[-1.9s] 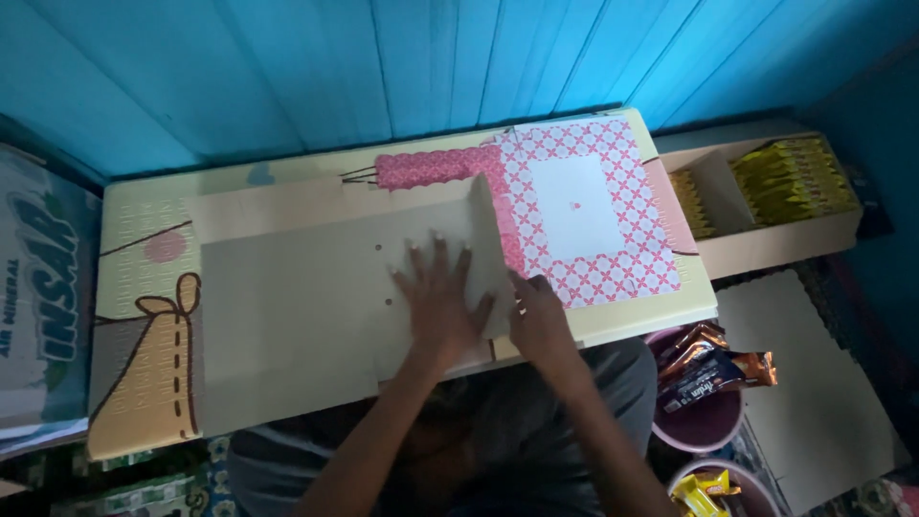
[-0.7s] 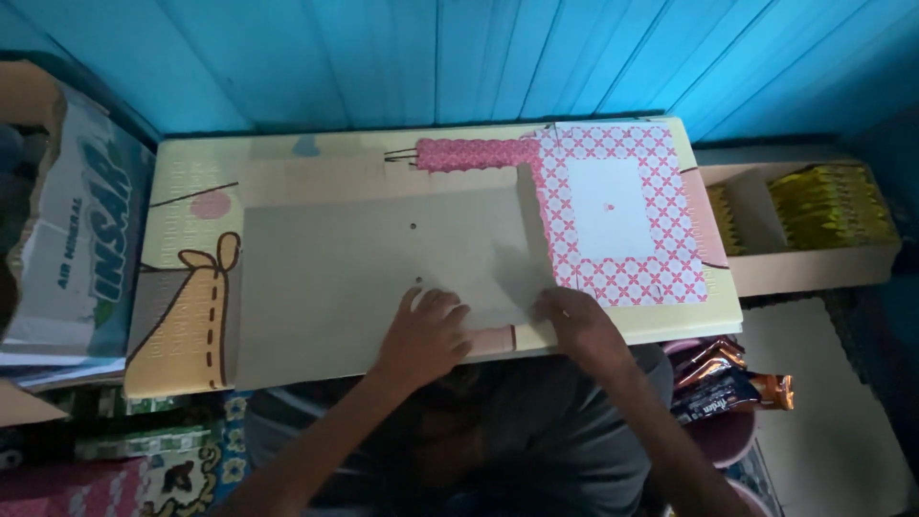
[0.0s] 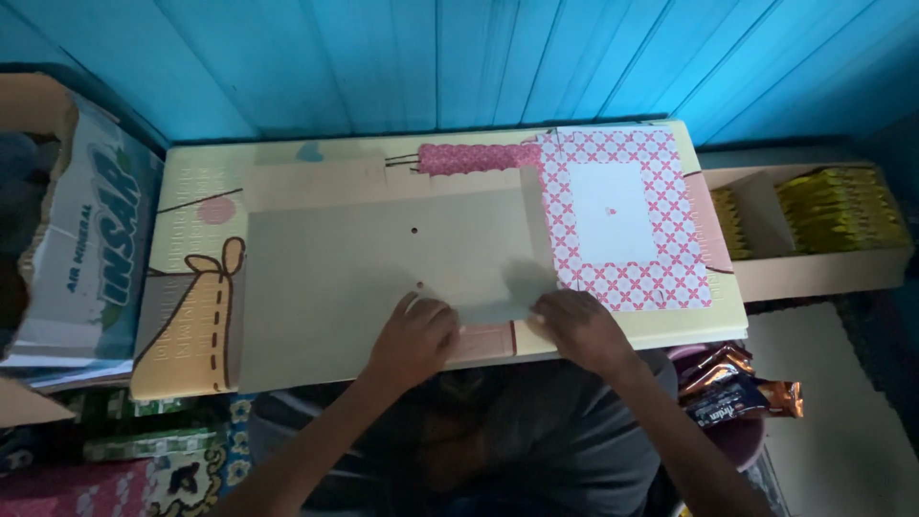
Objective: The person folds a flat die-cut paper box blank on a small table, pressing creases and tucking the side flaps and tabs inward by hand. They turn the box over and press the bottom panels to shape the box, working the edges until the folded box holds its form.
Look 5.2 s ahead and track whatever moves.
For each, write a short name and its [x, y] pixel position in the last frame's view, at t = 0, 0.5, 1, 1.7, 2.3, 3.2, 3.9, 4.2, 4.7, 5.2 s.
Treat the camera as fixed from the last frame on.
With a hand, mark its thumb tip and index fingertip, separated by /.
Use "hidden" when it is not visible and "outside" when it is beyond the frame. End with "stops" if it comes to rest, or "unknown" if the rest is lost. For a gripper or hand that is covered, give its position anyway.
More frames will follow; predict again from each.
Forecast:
left hand: [459, 330]/[457, 315] [457, 327]/[453, 309] [441, 283]/[427, 239] [442, 286]/[430, 240] [443, 287]/[429, 240] [444, 284]/[429, 239] [443, 287]/[427, 239] [465, 314]/[453, 272] [473, 320]/[463, 330] [467, 313]/[465, 322]
right hand: [539, 322]/[535, 311] [523, 320]/[515, 311] [520, 315]/[514, 310] [496, 322]/[496, 318] [481, 323]/[479, 317] [456, 324]/[457, 319] [450, 319]/[458, 316] [502, 337]/[503, 318] [541, 323]/[537, 315] [536, 308]/[534, 309]

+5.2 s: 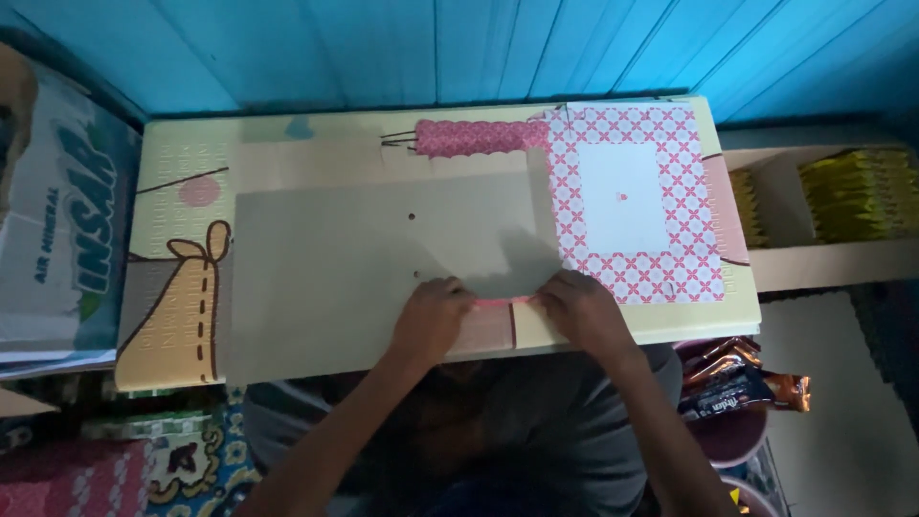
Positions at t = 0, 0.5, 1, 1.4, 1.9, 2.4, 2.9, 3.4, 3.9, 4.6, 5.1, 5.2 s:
left hand: [468, 300]/[466, 309] [493, 307]/[495, 310] [497, 293]/[493, 294] [480, 297]/[477, 299] [466, 298]/[464, 302] [456, 304]/[454, 296] [460, 317]/[461, 299] [488, 332]/[492, 322] [491, 333]/[495, 324] [481, 336]/[492, 315] [485, 312]/[490, 309] [481, 307]/[485, 308]
right hand: [541, 296]/[539, 297] [540, 299]/[538, 296] [517, 294]/[517, 294] [515, 293]/[516, 294] [509, 298]/[506, 291] [491, 297]/[493, 295] [524, 283]/[527, 274] [559, 330]/[547, 326] [549, 320]/[538, 321] [540, 361]/[532, 335] [538, 312]/[530, 304] [537, 306]/[531, 302]

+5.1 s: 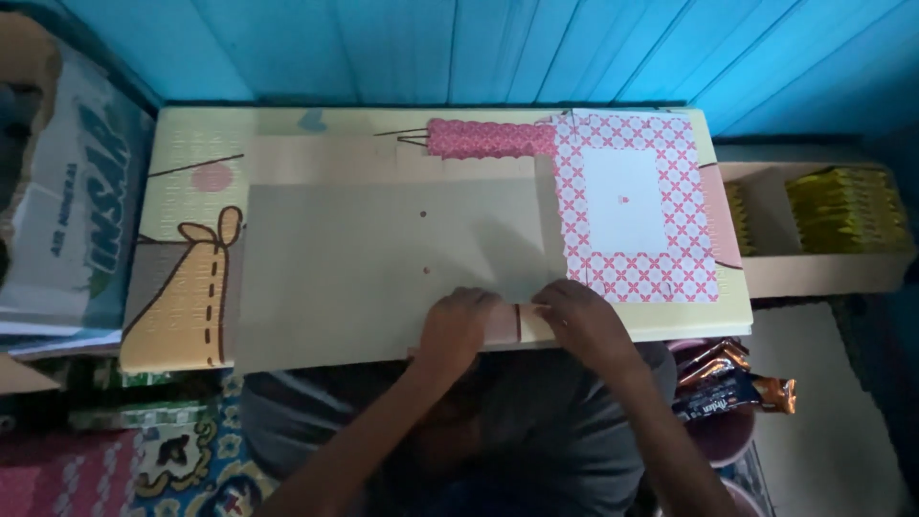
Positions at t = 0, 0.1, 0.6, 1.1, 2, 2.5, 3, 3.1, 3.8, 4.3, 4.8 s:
left hand: [489, 307]/[494, 304] [485, 301]/[489, 303] [463, 316]/[462, 295] [432, 354]/[419, 323] [425, 330]/[418, 320] [426, 326]/[412, 291] [432, 324]/[406, 265] [440, 335]/[407, 264] [445, 342]/[407, 264] stops
right hand: [542, 308]/[534, 301] [540, 303]/[535, 299] [548, 299]/[546, 295] [480, 330]/[477, 312] [458, 326]/[453, 314] [451, 329]/[460, 315] [444, 316]/[453, 303] [435, 326]/[442, 312] [421, 311]/[423, 306] [435, 313]/[440, 309] [446, 307]/[452, 305]

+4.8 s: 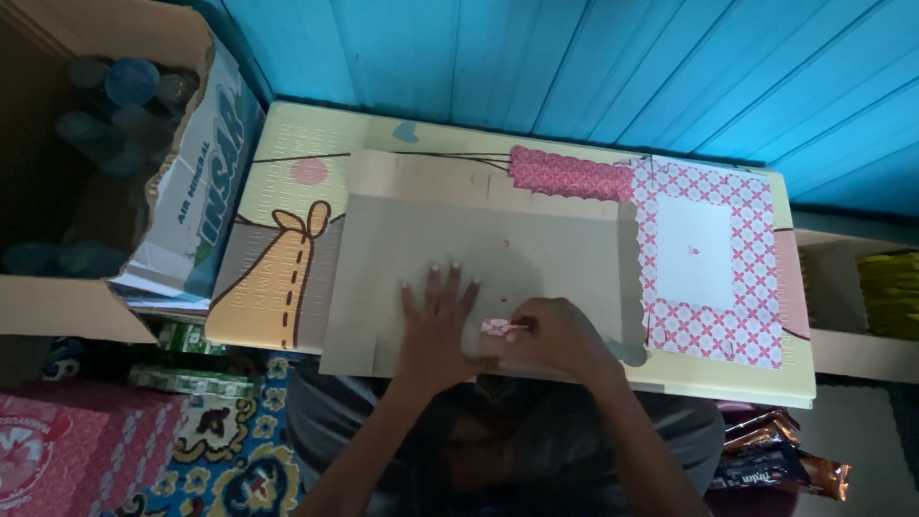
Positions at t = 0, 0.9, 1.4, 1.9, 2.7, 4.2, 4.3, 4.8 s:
left hand: [499, 364]/[476, 281] [498, 363]/[477, 281] [498, 363]/[477, 280] [503, 352]/[503, 336] [490, 372]/[502, 350] [488, 369]/[503, 344] stops
right hand: [513, 330]/[516, 328] [524, 326]/[521, 323] [503, 328]/[502, 312] [549, 253]/[546, 248] [488, 172]/[486, 179] [551, 206]/[554, 197] [609, 219]/[605, 204] [610, 213]/[610, 202]

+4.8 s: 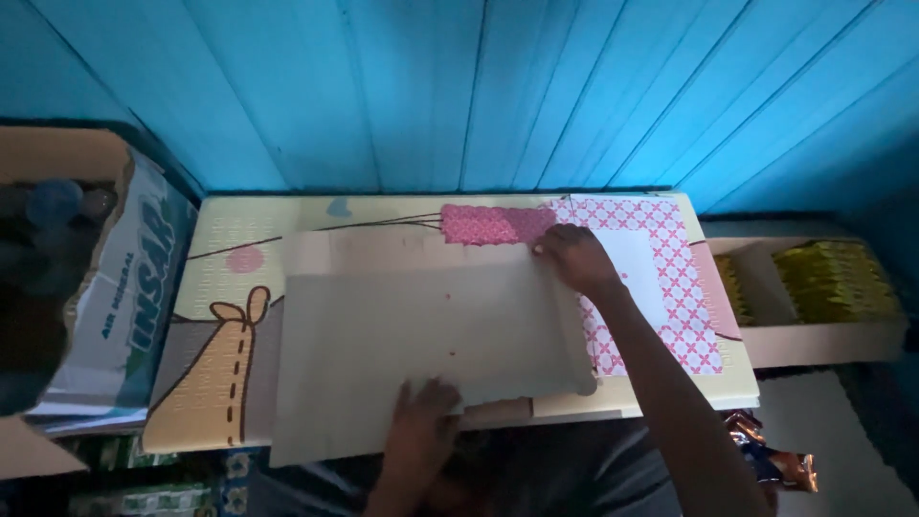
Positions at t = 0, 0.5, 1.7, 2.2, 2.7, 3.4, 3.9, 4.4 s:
die-cut paper box blank, grey inside and pink outside: [431, 335] [431, 336] [431, 333] [457, 328] [503, 323] stops
left hand: [451, 424]/[457, 400] [450, 432]/[437, 370] [457, 448]/[429, 364] [428, 448]/[419, 382] [452, 442]/[447, 382] [423, 434]/[413, 403] [425, 422]/[425, 411] [419, 424]/[427, 397]
right hand: [541, 254]/[539, 244] [478, 434]/[471, 416] [460, 416]/[458, 393] [499, 416]/[485, 388] [543, 413]/[534, 397] [510, 425]/[498, 390] [511, 414]/[499, 388] [519, 414]/[502, 384]

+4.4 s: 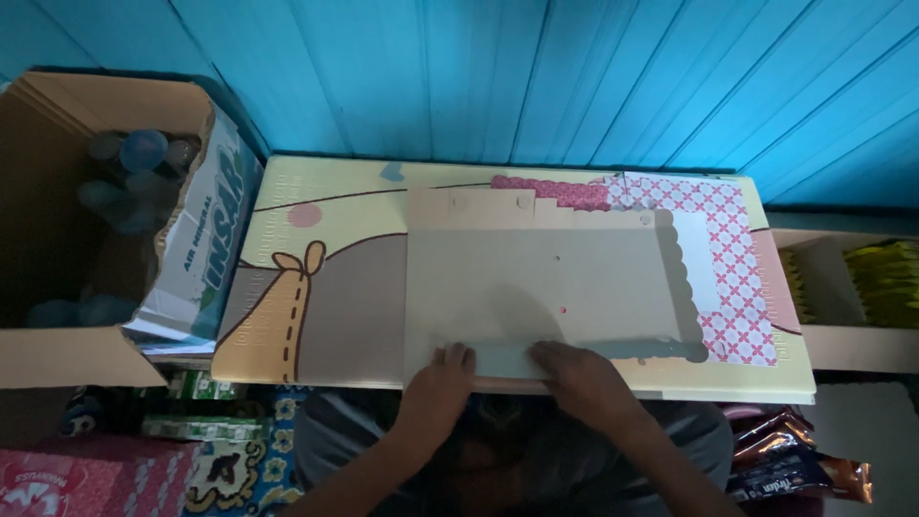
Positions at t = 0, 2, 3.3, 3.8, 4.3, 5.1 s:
right hand: [551, 381]/[537, 351] [530, 373]/[523, 363] [458, 380]/[466, 363] [524, 378]/[511, 359] [550, 378]/[535, 361] [530, 370]/[531, 350]

